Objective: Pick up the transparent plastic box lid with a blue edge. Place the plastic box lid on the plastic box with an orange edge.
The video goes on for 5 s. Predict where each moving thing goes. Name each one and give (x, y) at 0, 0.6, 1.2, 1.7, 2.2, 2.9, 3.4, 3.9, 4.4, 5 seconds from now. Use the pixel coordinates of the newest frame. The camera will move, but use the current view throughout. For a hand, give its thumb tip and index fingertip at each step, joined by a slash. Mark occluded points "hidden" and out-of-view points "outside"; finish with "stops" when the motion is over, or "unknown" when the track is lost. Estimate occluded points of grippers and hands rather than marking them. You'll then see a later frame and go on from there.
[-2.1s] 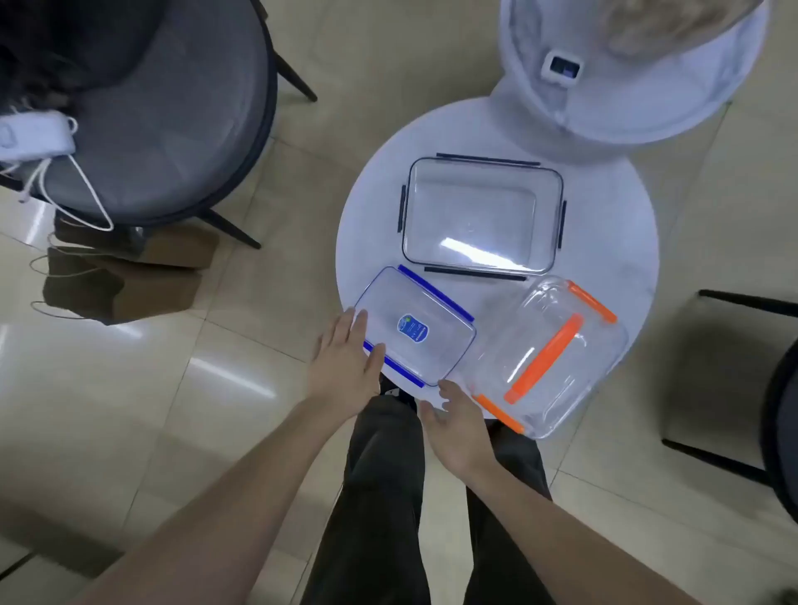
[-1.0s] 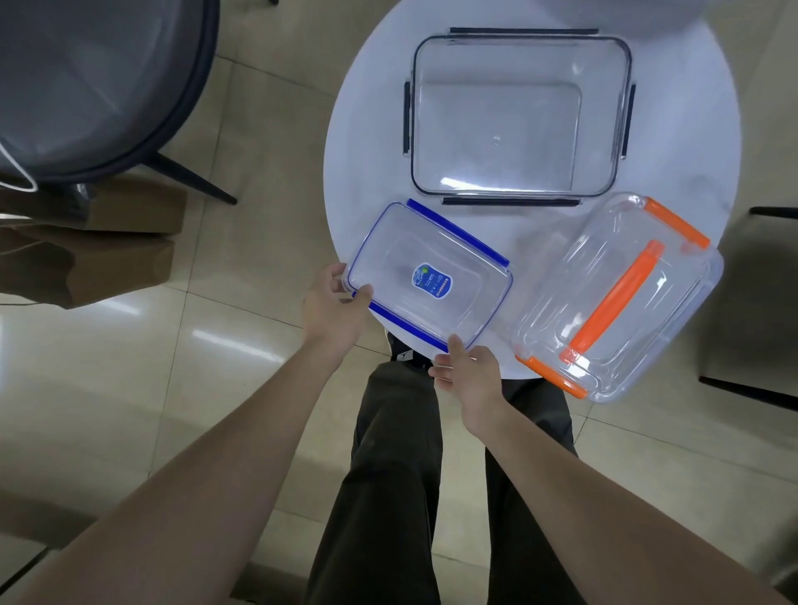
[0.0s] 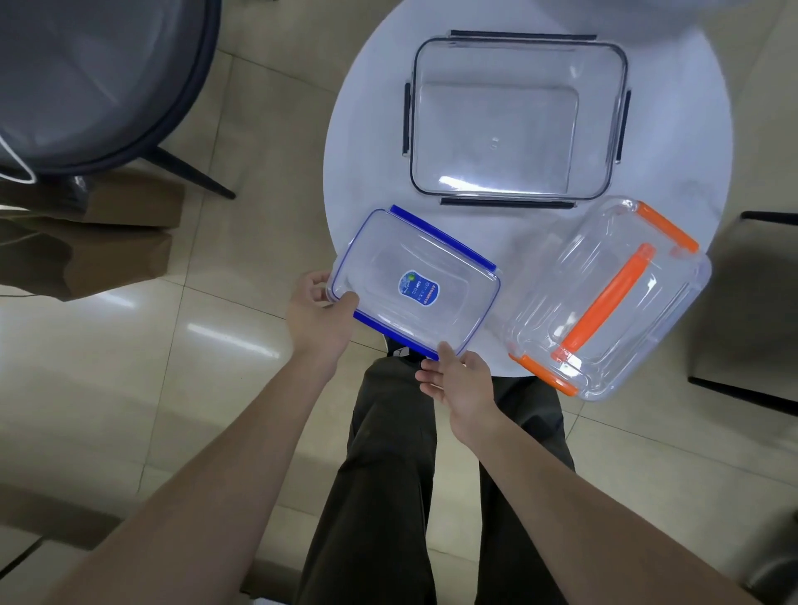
clear plastic box with blue-edged lid: (415, 287) (406, 273) (502, 256) (635, 289) (683, 312) (662, 318) (663, 318) (665, 326) (680, 324) (650, 316)
left hand: (356, 288)/(332, 274) (326, 283)/(293, 263) (399, 267)/(366, 245) (526, 298)/(495, 269) (575, 320)/(552, 296) (564, 315)/(525, 291) (619, 188)/(613, 174) (620, 210)/(618, 216) (583, 282)/(581, 270) (557, 326)/(547, 304)
right hand: (438, 341)/(443, 350) (446, 338)/(449, 345) (557, 349)/(542, 345) (685, 385)/(665, 386) (730, 399)/(708, 404) (709, 400)/(695, 397) (690, 423)/(666, 403) (708, 412)/(692, 409) (763, 349)/(777, 336) (730, 302)/(755, 269)

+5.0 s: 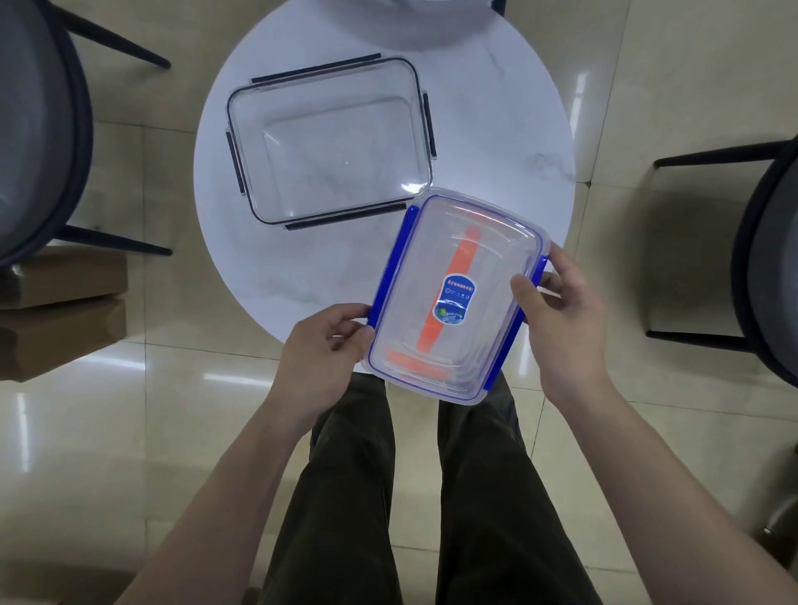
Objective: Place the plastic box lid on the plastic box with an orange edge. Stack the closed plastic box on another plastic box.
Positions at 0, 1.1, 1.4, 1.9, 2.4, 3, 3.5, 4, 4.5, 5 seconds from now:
clear plastic box with blue-edged lid: (455, 297) (466, 290) (466, 289) (468, 290) (469, 290) (460, 295) (428, 293) (402, 290) (366, 226) (327, 135)
clear plastic box with orange handle and clips: (449, 289) (449, 289) (449, 289) (449, 289) (452, 282) (441, 288) (405, 286) (366, 281) (321, 212) (285, 127)
left hand: (373, 323)/(370, 304) (383, 312)/(379, 300) (375, 336)/(353, 319) (447, 375)/(426, 347) (447, 378)/(426, 350) (421, 381)/(411, 353) (339, 366)/(349, 334) (246, 337)/(285, 307) (182, 248)/(206, 217) (120, 99)/(165, 101)
right hand: (520, 270)/(542, 234) (529, 265)/(551, 231) (542, 222)/(555, 198) (494, 159)/(486, 199) (480, 169)/(481, 211) (478, 172)/(478, 208) (492, 173)/(473, 217) (492, 181)/(460, 219) (464, 112)/(433, 155) (415, 17)/(383, 78)

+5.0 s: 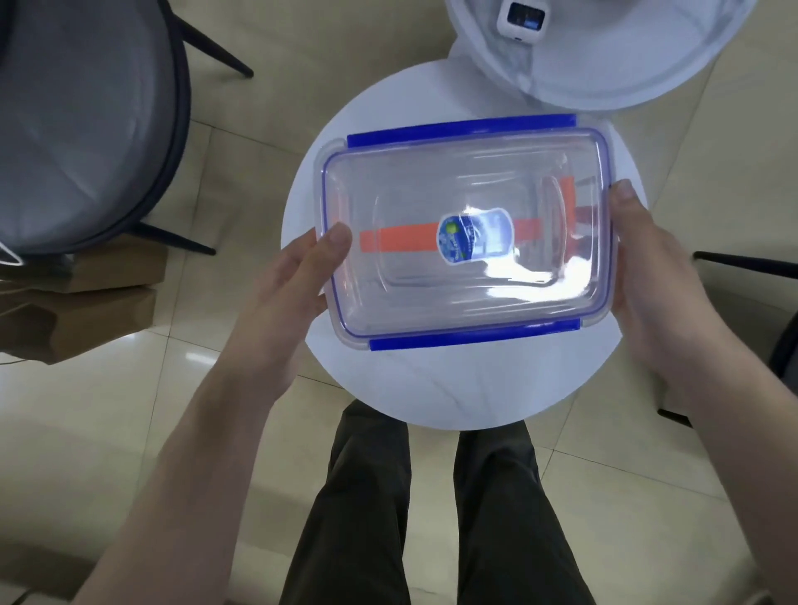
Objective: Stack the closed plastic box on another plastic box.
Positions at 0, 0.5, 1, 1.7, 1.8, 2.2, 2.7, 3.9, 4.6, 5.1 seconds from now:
clear plastic box with blue-edged lid: (469, 233) (452, 185) (455, 180) (453, 155) (453, 154) (461, 166) (467, 183) (458, 174) (454, 167) (468, 163)
clear plastic box with orange handle and clips: (450, 234) (440, 190) (439, 190) (440, 191) (440, 193) (445, 201) (449, 212) (448, 202) (444, 193) (456, 191)
left hand: (348, 217)/(374, 215) (336, 150)/(363, 158) (330, 153)/(356, 173) (316, 158)/(341, 169) (316, 160)/(343, 172) (331, 174)/(351, 185) (327, 188)/(354, 193) (335, 276)/(339, 276) (377, 277)/(355, 265) (384, 273)/(367, 276)
right hand: (614, 182)/(553, 211) (599, 137)/(537, 182) (605, 134)/(542, 173) (604, 140)/(548, 175) (603, 142)/(547, 177) (608, 153)/(546, 186) (612, 165)/(545, 201) (557, 278)/(554, 280) (515, 267)/(525, 270) (520, 271)/(526, 277)

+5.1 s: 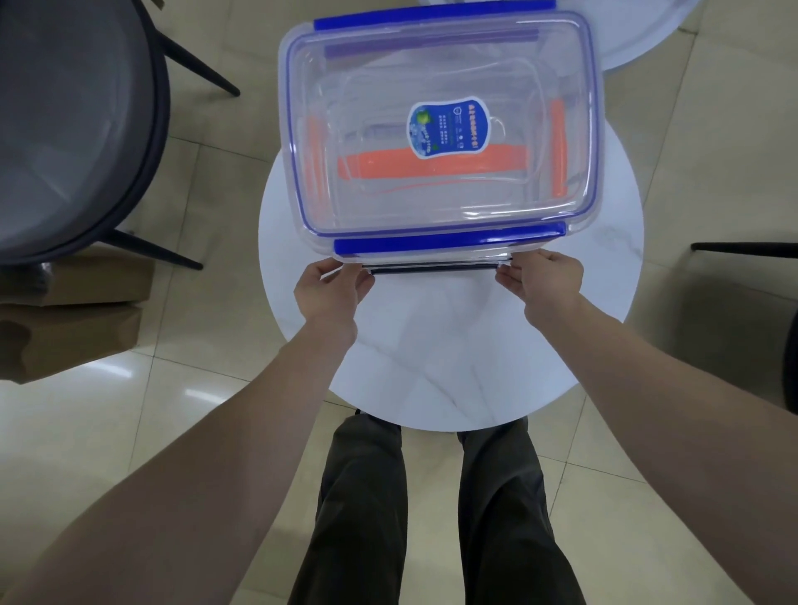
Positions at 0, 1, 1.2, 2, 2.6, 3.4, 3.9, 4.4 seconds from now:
clear plastic box with blue-edged lid: (443, 129) (593, 114) (635, 109) (725, 121) (776, 98) (790, 90) (790, 85) (785, 82)
clear plastic box with orange handle and clips: (433, 162) (560, 148) (595, 143) (668, 149) (705, 131) (716, 126) (712, 122) (708, 119)
clear plastic box with black clips: (431, 197) (572, 176) (608, 169) (673, 168) (703, 153) stops
left hand: (363, 253)/(345, 258) (457, 219)/(444, 222) (482, 202)/(469, 204) (534, 176)/(520, 176) (567, 137)/(546, 141) (575, 141)/(559, 150) (586, 163)/(556, 172) (585, 171)/(560, 179)
right hand: (507, 245)/(515, 252) (598, 262)/(598, 266) (616, 261)/(614, 268) (641, 275)/(630, 286) (644, 265)/(626, 278) (643, 264)/(626, 276) (636, 266)/(620, 279) (635, 269)/(621, 281)

